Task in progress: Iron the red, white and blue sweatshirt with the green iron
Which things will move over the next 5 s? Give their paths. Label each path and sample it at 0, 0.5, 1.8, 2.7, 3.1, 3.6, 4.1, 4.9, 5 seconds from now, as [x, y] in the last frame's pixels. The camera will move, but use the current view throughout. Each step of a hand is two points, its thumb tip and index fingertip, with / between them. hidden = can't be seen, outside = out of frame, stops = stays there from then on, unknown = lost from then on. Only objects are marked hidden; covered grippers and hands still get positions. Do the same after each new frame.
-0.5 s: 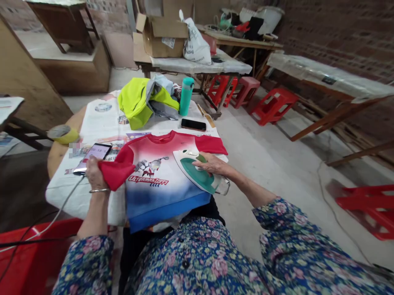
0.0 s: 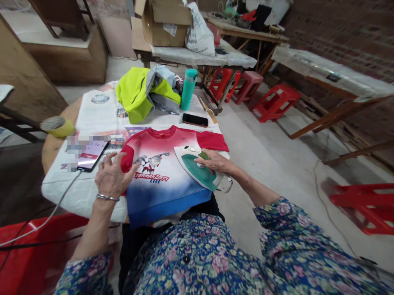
green and white iron: [198, 167] [198, 167] [199, 154] [185, 187] [193, 155] [160, 191] [159, 205] [178, 147] [191, 146]
left hand: [131, 164]/[124, 155] [118, 171]/[117, 160] [118, 169]/[115, 165] [124, 167]/[117, 161] [124, 168]/[117, 163] [119, 167]/[114, 163] [123, 167]/[113, 161] stops
right hand: [192, 161]/[199, 160] [193, 162]/[200, 161] [194, 143]/[196, 143] [181, 188]/[175, 178] [184, 148]/[184, 147] [149, 193]/[148, 186] [152, 216]/[142, 205] [172, 136]/[172, 138] [184, 136]/[184, 137]

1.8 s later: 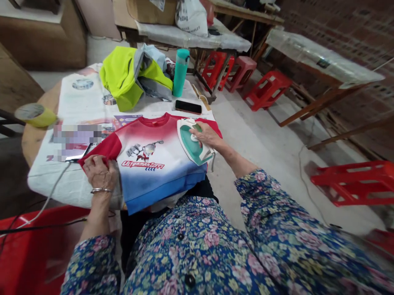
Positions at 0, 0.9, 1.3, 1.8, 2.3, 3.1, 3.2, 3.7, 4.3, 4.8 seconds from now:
green and white iron: [193, 142] [180, 174] [187, 143] [155, 178] [155, 192] [172, 135] [185, 134] [199, 151] [182, 150] [182, 139]
red, white and blue sweatshirt: [158, 159] [158, 158] [158, 159] [158, 159] [158, 159] [153, 160] [153, 159] [153, 159] [154, 159] [150, 155]
left hand: [110, 160]/[106, 156] [116, 157]/[108, 153] [117, 159]/[109, 154] [110, 158]/[105, 154] [115, 158]/[104, 153] [117, 156]/[107, 154] [116, 156]/[107, 153] [120, 151]/[111, 142] [140, 118]/[138, 119] [132, 113]/[125, 113]
right hand: [188, 131]/[189, 131] [176, 174]/[170, 166] [178, 136]/[178, 135] [144, 181]/[143, 174] [148, 201]/[138, 192] [165, 124]/[165, 126] [178, 123]/[177, 125] [192, 144]/[190, 133] [176, 145]/[174, 137] [176, 135]/[174, 128]

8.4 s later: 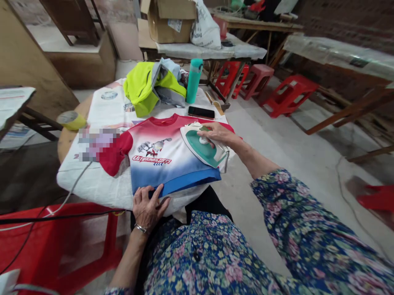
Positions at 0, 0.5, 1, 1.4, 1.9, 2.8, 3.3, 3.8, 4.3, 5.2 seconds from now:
green and white iron: [201, 145] [195, 163] [208, 144] [184, 159] [208, 145] [220, 150] [194, 158] [204, 148] [200, 151] hidden
left hand: [163, 197]/[162, 185] [172, 192]/[173, 178] [178, 194]/[186, 187] [180, 189]/[183, 189] [177, 188]/[185, 180] [175, 185]/[181, 184] stops
right hand: [194, 135]/[196, 136] [189, 158]/[183, 151] [199, 136]/[196, 132] [177, 155]/[171, 147] [200, 136]/[201, 137] [212, 139]/[210, 138] [184, 152]/[182, 146] [195, 139]/[193, 135] [194, 142]/[192, 138] unknown

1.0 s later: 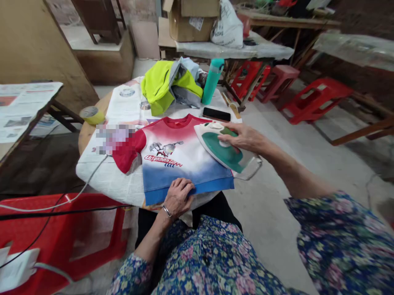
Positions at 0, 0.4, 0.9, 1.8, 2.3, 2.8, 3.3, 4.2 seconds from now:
green and white iron: [223, 147] [195, 161] [222, 148] [234, 155] [206, 162] [218, 151] [213, 155] hidden
left hand: [186, 196]/[195, 189] [189, 191]/[192, 192] [186, 189]/[194, 183] stops
right hand: [214, 139]/[211, 135] [190, 157]/[184, 148] [214, 139]/[215, 139] [227, 143]/[225, 141] [197, 154]/[194, 148] [209, 142]/[207, 137] [208, 145]/[206, 140] unknown

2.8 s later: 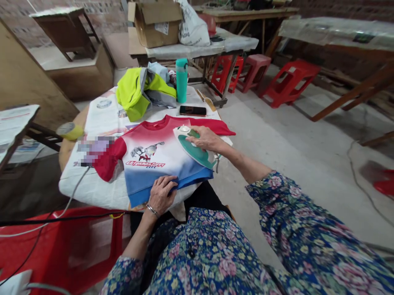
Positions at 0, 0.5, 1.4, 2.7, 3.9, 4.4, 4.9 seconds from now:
green and white iron: [195, 146] [192, 150] hidden [199, 140] [188, 138] [206, 161] [189, 138]
left hand: [171, 187]/[177, 186] [171, 187]/[177, 186] [172, 186]/[176, 186] [185, 170]/[181, 158] [193, 185]/[197, 176] [194, 186]/[200, 178] [194, 185]/[201, 180]

